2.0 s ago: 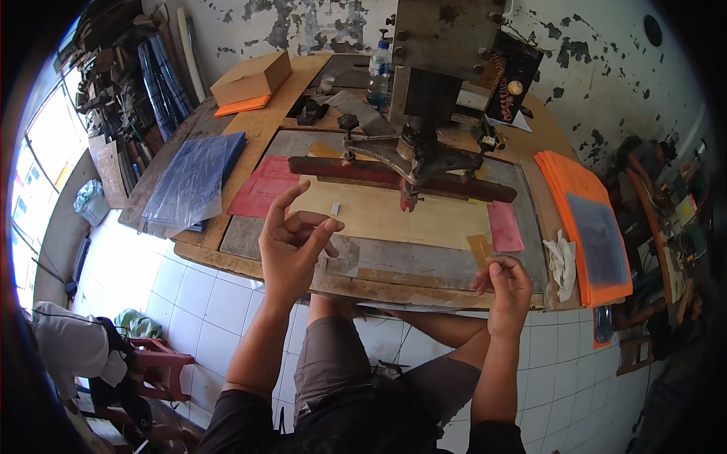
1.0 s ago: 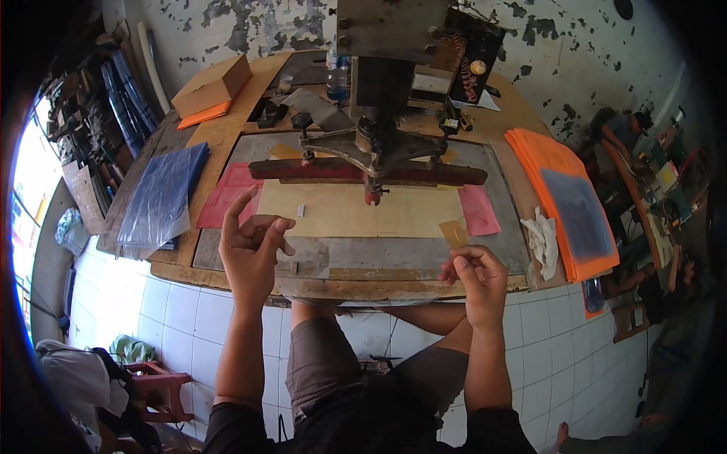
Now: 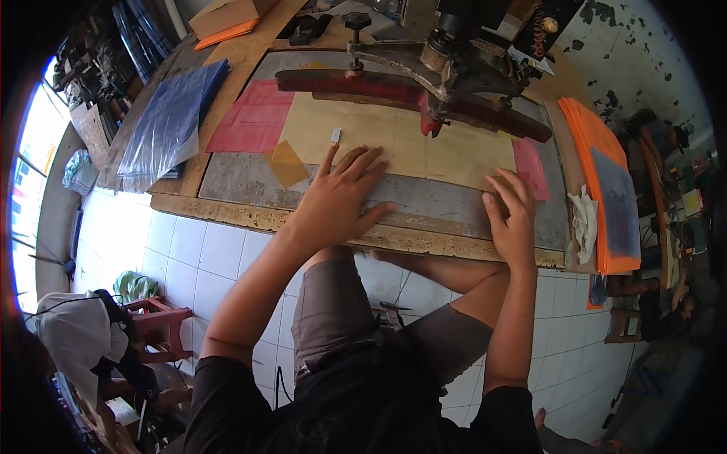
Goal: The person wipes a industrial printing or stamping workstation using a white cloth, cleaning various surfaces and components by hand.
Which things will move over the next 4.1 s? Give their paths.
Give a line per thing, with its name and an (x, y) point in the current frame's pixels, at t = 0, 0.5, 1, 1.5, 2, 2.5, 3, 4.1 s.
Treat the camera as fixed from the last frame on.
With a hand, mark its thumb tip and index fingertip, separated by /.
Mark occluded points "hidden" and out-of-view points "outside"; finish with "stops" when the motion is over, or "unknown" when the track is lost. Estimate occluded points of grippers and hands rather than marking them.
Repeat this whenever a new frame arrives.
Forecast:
clear plastic sheet: (423, 213) (415, 210) (410, 205) (409, 205) (411, 210) (410, 201) stops
left hand: (389, 206)/(383, 164) (376, 196)/(373, 150) (351, 202)/(348, 161) (350, 204)/(348, 171) unknown
right hand: (486, 195)/(489, 178) (477, 204)/(480, 183) (479, 202)/(483, 181) (477, 211)/(484, 186) (478, 210)/(484, 185) (476, 208)/(483, 183) (499, 204)/(499, 198) (515, 206)/(512, 205)

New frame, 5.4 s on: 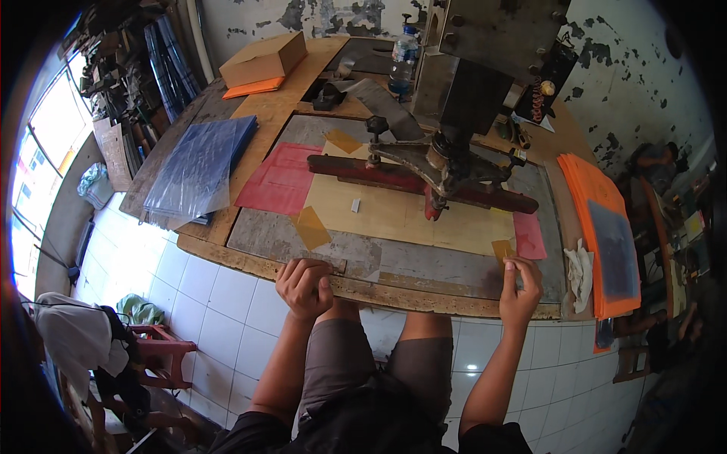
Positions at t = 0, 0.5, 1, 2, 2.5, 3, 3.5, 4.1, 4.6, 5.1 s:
clear plastic sheet: (413, 261) (409, 264) (414, 214) (418, 223) (418, 223) (420, 225) (421, 226) stops
left hand: (325, 274)/(325, 271) (323, 267)/(322, 266) (353, 194)/(350, 173) (358, 195)/(359, 187) (379, 228)/(386, 202) (384, 236)/(394, 206) (373, 221)/(379, 204) (376, 232)/(380, 212) (376, 229)/(380, 208) (371, 227)/(377, 207)
right hand: (509, 264)/(508, 262) (493, 261)/(494, 258) (478, 212)/(490, 190) (482, 222)/(489, 213) (456, 236)/(457, 210) (448, 243)/(448, 212) (478, 234)/(474, 218) (475, 239)/(475, 225) (474, 238)/(474, 221) (480, 231)/(482, 223)

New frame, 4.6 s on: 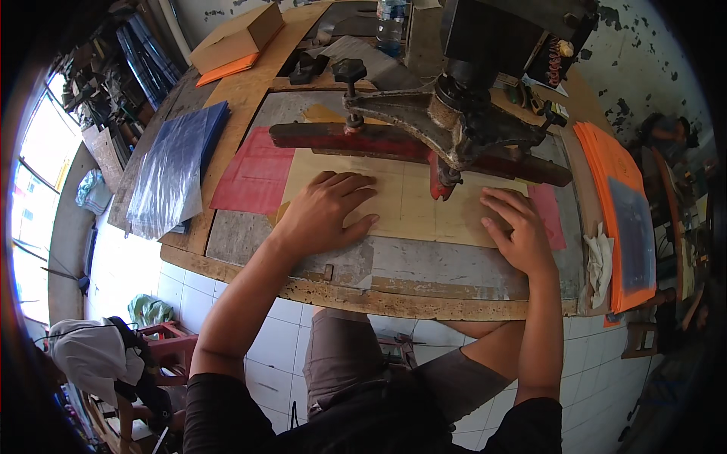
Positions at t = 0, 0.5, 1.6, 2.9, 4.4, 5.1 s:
clear plastic sheet: (423, 213) (426, 214) (429, 216) (410, 253) (425, 259) (424, 258)
left hand: (369, 218)/(372, 193) (362, 216)/(368, 192) (362, 214)/(369, 192) (308, 288)/(301, 261) (311, 285)/(283, 278) (313, 286)/(284, 280)
right hand: (485, 222)/(485, 201) (492, 213)/(494, 204) (494, 213)/(495, 206) (521, 251)/(522, 241) (534, 265)/(534, 273) (535, 265)/(535, 273)

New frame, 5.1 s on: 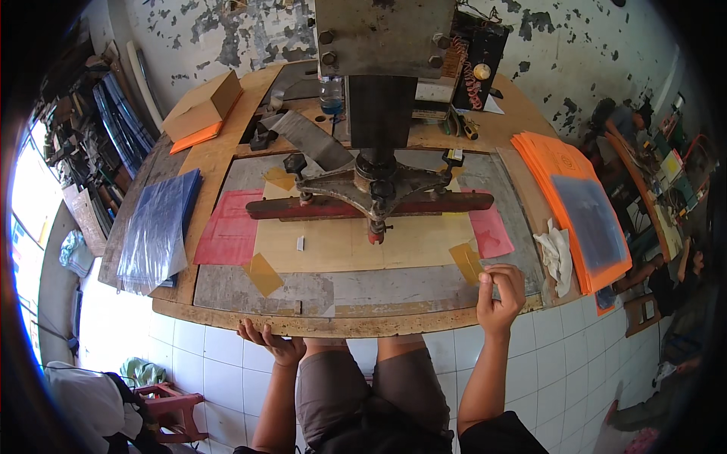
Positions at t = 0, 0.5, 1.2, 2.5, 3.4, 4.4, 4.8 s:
white cloth: (554, 257) (554, 257) (554, 257) (554, 257) (548, 243) (432, 243) (428, 237)
left hand: (292, 328)/(265, 324) (293, 329)/(264, 324) (298, 322)/(272, 315) (290, 332)/(266, 317) (362, 331)/(359, 304) (378, 344)/(380, 319) (379, 344)/(380, 316)
right hand: (485, 273)/(486, 280) (484, 274)/(486, 280) (475, 268)/(479, 271) (424, 327)/(411, 316) (544, 252)/(550, 230) (438, 263)/(431, 245) (432, 254)/(424, 240)

